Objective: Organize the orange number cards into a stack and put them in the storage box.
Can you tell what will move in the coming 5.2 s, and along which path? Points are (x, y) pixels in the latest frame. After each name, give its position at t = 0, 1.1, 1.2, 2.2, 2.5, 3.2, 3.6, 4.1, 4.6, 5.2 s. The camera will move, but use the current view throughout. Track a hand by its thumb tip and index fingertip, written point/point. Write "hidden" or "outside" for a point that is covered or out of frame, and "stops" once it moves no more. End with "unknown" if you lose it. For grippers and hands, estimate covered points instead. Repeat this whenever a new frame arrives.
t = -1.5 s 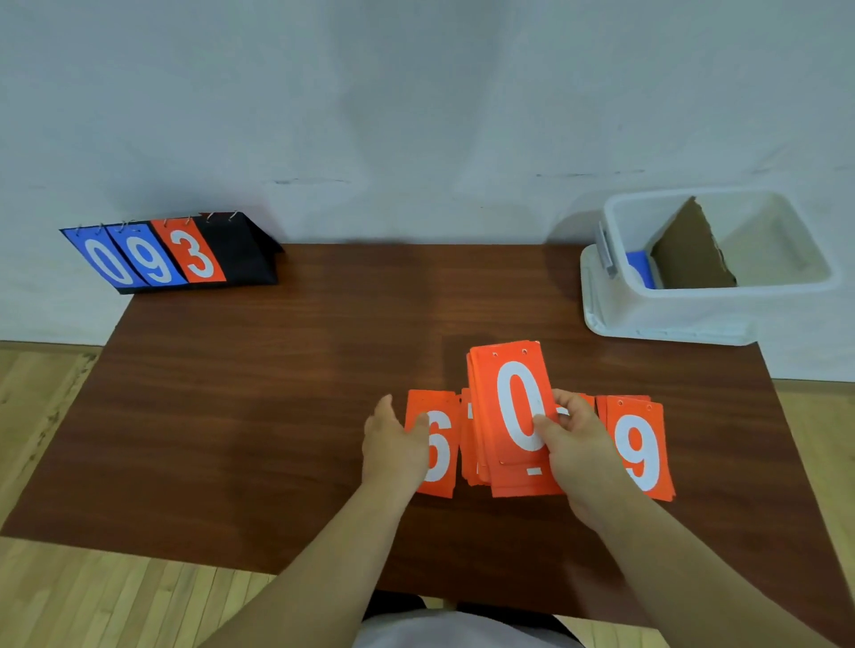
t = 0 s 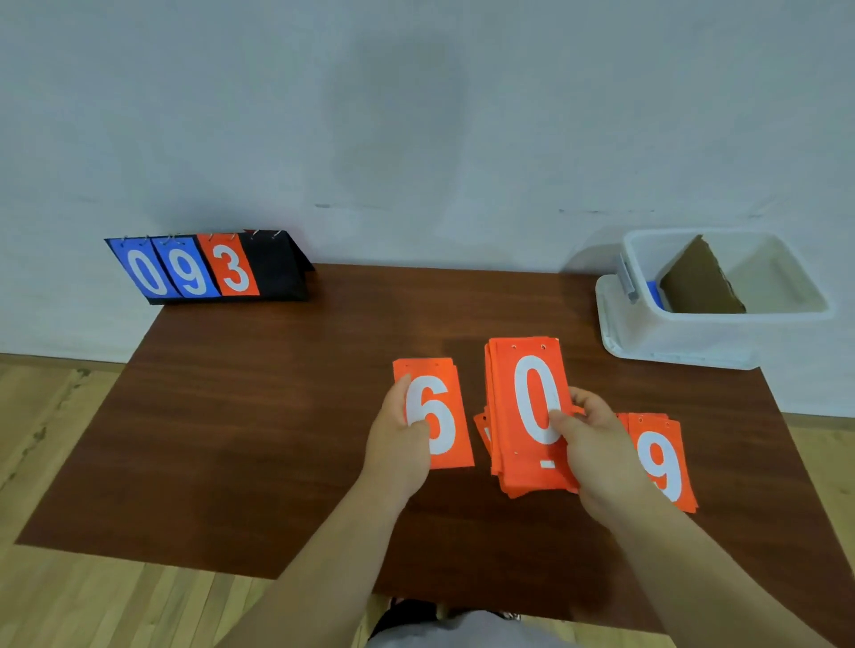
stack of orange number cards with 0 on top: (533, 412) (509, 353) (548, 356) (662, 429) (648, 432) (501, 347) (480, 339) (496, 349) (668, 395) (771, 458)
orange number 7 cards: (486, 438) (486, 438) (486, 438) (534, 439) (535, 439) (424, 377) (407, 341) hidden hidden hidden
orange number 8 cards: (581, 470) (581, 470) (581, 470) (581, 470) (581, 470) (581, 470) (581, 470) (581, 470) (581, 470) (586, 454)
left hand: (427, 415)/(402, 372) (497, 333)/(476, 278) (524, 333)/(507, 295) (541, 458)/(493, 404) (533, 458)/(515, 396) (415, 377)/(395, 323) (415, 340)/(388, 286) (486, 336)/(466, 288) (584, 383)/(550, 356) (623, 474)/(566, 416)
right hand: (554, 404)/(555, 390) (534, 359)/(536, 334) (578, 353)/(584, 327) (681, 417)/(686, 399) (664, 417)/(674, 403) (518, 346)/(510, 327) (498, 337)/(495, 313) (524, 348)/(536, 301) (700, 390)/(707, 358) (801, 449)/(800, 424)

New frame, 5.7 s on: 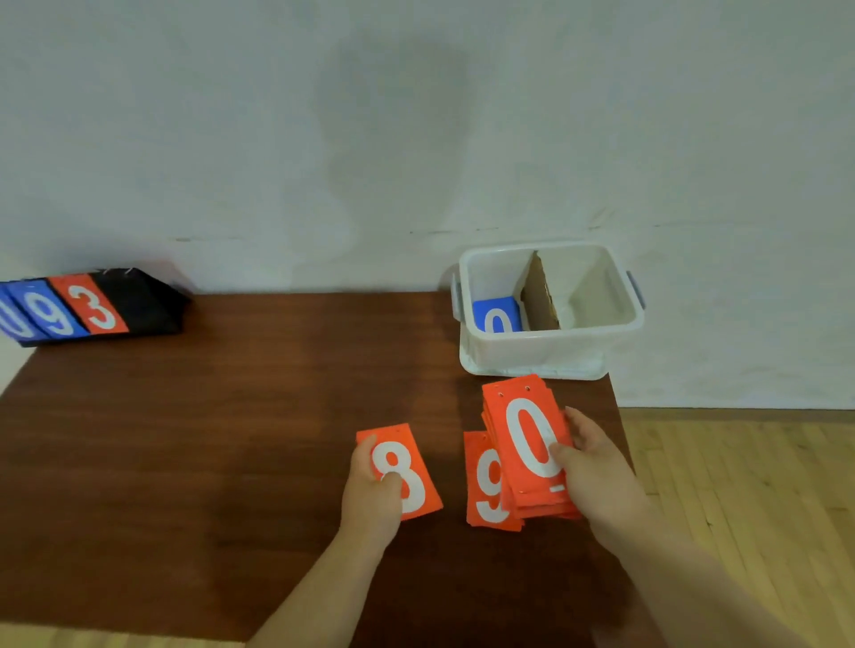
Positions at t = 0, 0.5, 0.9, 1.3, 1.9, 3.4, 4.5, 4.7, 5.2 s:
stack of orange number cards with 0 on top: (532, 442) (357, 401) (363, 437) (570, 483) (640, 491) (427, 442) (496, 427) stops
orange number 8 cards: (399, 473) (300, 434) hidden hidden hidden hidden hidden hidden hidden
orange number 9 cards: (492, 482) (492, 482) (492, 482) (492, 482) (504, 471) hidden hidden hidden hidden
left hand: (392, 476)/(369, 434) (280, 395)/(250, 359) (351, 442)/(329, 386) (474, 479)/(418, 435) (525, 494)/(466, 429) (408, 420)/(408, 353) (470, 428)/(473, 392) (467, 432)/(473, 404) (465, 429)/(475, 408)
right hand: (548, 433)/(562, 406) (377, 395)/(375, 365) (382, 430)/(399, 390) (587, 479)/(595, 445) (656, 478)/(662, 453) (441, 438)/(443, 378) (505, 434)/(520, 404) (505, 441)/(520, 413) (502, 442)/(521, 401)

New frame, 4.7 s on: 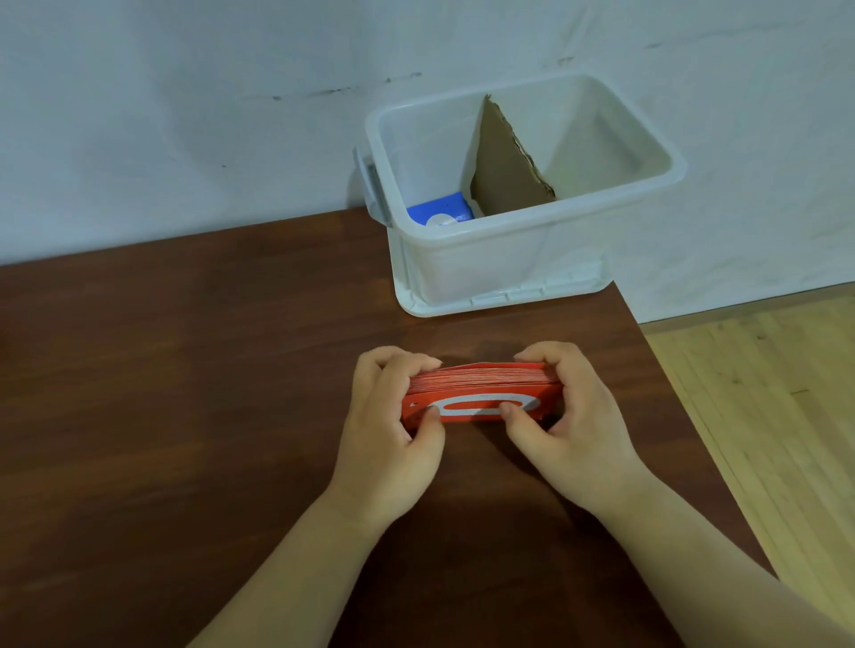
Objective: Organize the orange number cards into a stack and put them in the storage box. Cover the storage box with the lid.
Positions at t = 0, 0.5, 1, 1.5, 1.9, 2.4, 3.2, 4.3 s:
stack of orange number cards with 0 on top: (481, 394) (479, 394) (474, 404) (472, 297) (515, 220) (571, 161) (540, 217) (519, 404)
white plastic storage box: (517, 186) (517, 186) (517, 186) (517, 186) (517, 186) (502, 198) (492, 203) (470, 387)
left hand: (435, 409)/(439, 361) (432, 405)/(444, 367) (434, 413)/(447, 360) (307, 209)/(420, 69) (432, 80)/outside (394, 179)/(388, 137) (392, 187)/(383, 147) (297, 431)/(322, 322)
right hand: (501, 411)/(518, 359) (495, 413)/(516, 340) (507, 409)/(513, 381) (555, 154)/(539, 138) (613, 63)/(584, 62) (615, 87)/(608, 93) (577, 123)/(571, 113) (645, 359)/(634, 308)

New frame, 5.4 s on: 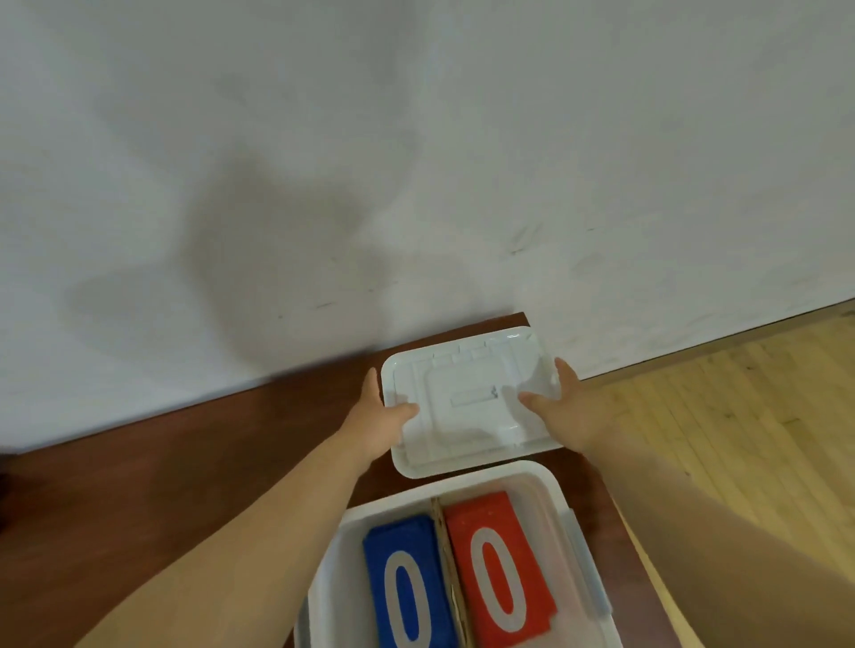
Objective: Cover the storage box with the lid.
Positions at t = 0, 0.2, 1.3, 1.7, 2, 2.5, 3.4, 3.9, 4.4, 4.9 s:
white box lid: (472, 399) (470, 391) outside outside outside outside outside outside outside outside
left hand: (417, 404)/(372, 367) (408, 376)/(355, 362) outside/(323, 601) outside/(470, 564) outside/(472, 564) outside/(477, 560) (428, 622)/(368, 553) (458, 631)/(411, 544) outside/(481, 548) outside/(474, 544)
right hand: (520, 391)/(557, 360) (522, 365)/(567, 343) (526, 645)/(524, 542) (579, 604)/(566, 567) (598, 587)/(594, 523) (602, 579)/(599, 520) (577, 603)/(581, 524) (570, 603)/(603, 518) (576, 600)/(594, 523) (568, 597)/(583, 525)

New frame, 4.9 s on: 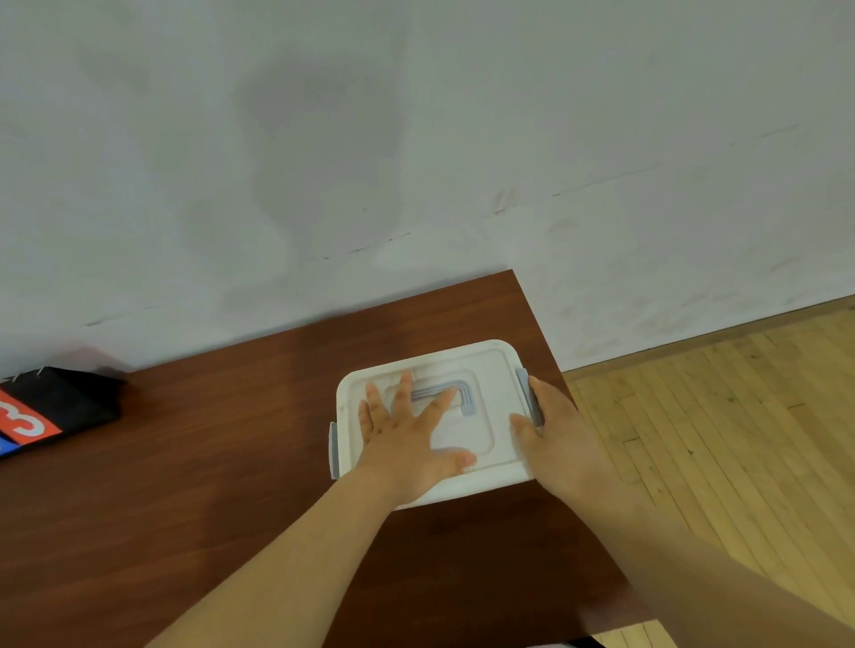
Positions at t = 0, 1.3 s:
left hand: (470, 450)/(450, 385) (357, 450)/(323, 418)
right hand: (511, 412)/(526, 374) (392, 440)/(398, 378)

